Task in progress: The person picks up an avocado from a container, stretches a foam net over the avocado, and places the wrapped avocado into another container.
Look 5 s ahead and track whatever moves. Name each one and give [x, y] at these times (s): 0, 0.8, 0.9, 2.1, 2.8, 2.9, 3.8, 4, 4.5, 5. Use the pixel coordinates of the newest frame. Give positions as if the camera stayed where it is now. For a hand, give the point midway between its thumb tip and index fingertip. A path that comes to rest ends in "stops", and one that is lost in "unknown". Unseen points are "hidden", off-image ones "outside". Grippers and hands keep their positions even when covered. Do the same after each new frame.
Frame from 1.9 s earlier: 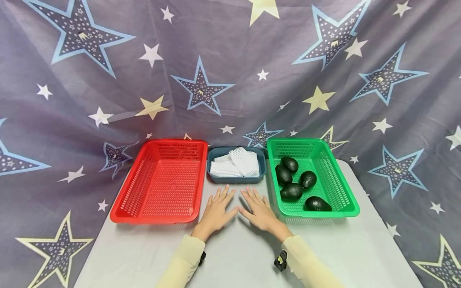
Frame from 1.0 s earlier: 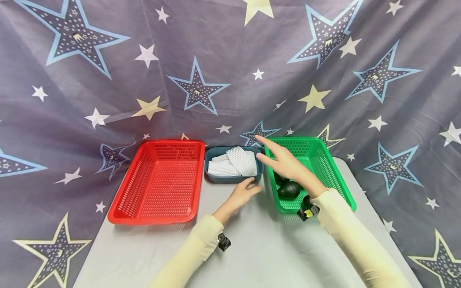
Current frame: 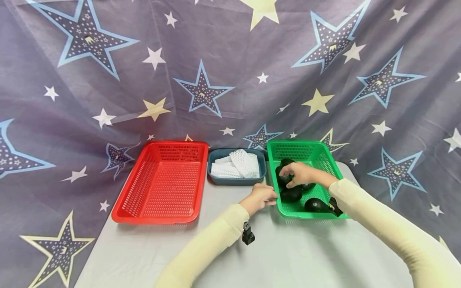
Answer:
dark green avocado: [291, 194] [288, 192] [288, 192] [289, 190] [292, 166] [294, 163] [290, 154] [287, 154] [277, 161] [262, 171]
left hand: [270, 193] [271, 194] [271, 194] [271, 194] [271, 194] [270, 194] [271, 194] [270, 194] [255, 174] [247, 166]
right hand: [277, 181] [282, 191] [282, 191] [282, 191] [285, 166] [285, 163] [282, 151] [280, 152] [269, 159] [255, 169]

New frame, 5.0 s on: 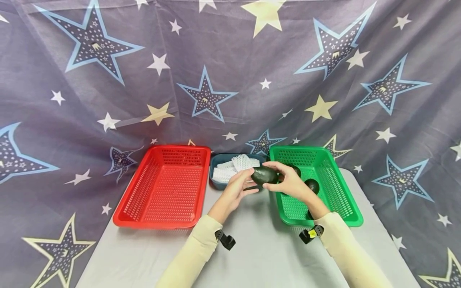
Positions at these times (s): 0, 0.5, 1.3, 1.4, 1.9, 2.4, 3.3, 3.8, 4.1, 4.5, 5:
dark green avocado: [264, 176] [257, 179] [250, 182] [249, 183] [245, 190] [242, 200] [240, 209] stops
left hand: [249, 171] [247, 175] [239, 178] [238, 179] [231, 186] [229, 197] [228, 205] stops
right hand: [257, 174] [253, 175] [253, 176] [251, 178] [247, 186] [244, 196] [241, 204] [241, 205] [241, 205] [241, 204] [239, 201]

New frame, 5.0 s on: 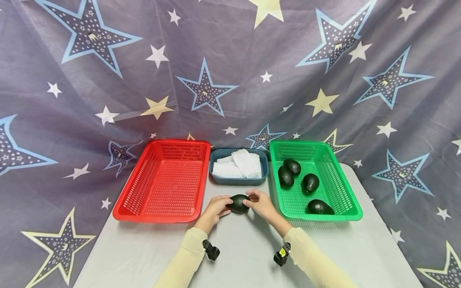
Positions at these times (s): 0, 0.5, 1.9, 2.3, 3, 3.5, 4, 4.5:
white foam net sleeve: [245, 163] [245, 163] [244, 162] [244, 163] [246, 158] [247, 157] [240, 176] [238, 183]
left hand: [227, 199] [227, 198] [226, 197] [226, 197] [225, 197] [224, 194] [224, 174] [225, 178]
right hand: [239, 196] [241, 176] [247, 166] [247, 168] [252, 160] [253, 160] [248, 170] [247, 181]

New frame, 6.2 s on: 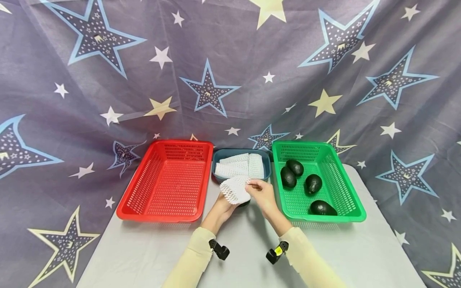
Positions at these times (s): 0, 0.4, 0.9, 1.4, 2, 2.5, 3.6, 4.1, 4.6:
white foam net sleeve: [236, 190] [241, 192] [236, 189] [244, 190] [248, 191] [248, 192] [241, 191] stops
left hand: [237, 185] [235, 187] [235, 189] [232, 182] [234, 184] [231, 187] [227, 192] [225, 194] [225, 196]
right hand: [241, 185] [241, 185] [241, 183] [247, 185] [250, 192] [247, 195] [247, 190] [244, 191] [244, 194]

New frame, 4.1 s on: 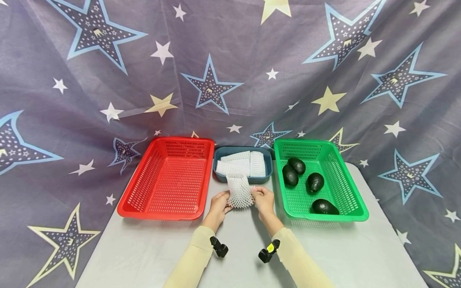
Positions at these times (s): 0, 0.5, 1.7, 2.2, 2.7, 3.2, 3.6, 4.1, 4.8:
dark green avocado: [241, 200] [241, 200] [242, 201] [242, 201] [244, 198] [241, 195] [240, 190] [242, 183] [241, 182]
white foam net sleeve: [240, 191] [240, 192] [242, 196] [242, 196] [244, 194] [240, 192] [240, 188] [242, 180] [241, 179]
left hand: [226, 192] [226, 194] [226, 196] [226, 195] [229, 190] [231, 194] [230, 191] [232, 185] [228, 184]

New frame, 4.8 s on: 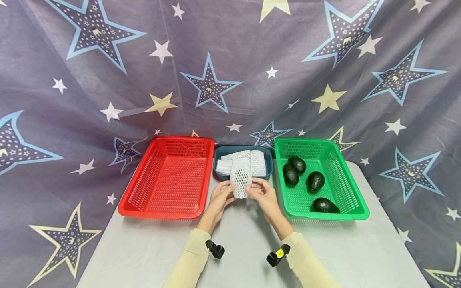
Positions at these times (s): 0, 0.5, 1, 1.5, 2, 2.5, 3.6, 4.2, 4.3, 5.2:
dark green avocado: [241, 181] [240, 182] [243, 180] [243, 178] [242, 174] [234, 168] [196, 152] [196, 160] stops
white foam net sleeve: [241, 178] [240, 180] [243, 178] [243, 177] [242, 173] [234, 167] [195, 152] [196, 161] stops
left hand: [228, 183] [231, 184] [233, 185] [233, 184] [234, 180] [230, 174] [192, 158] [193, 166] stops
right hand: [243, 183] [244, 184] [243, 183] [243, 182] [242, 179] [235, 174] [198, 199] stops

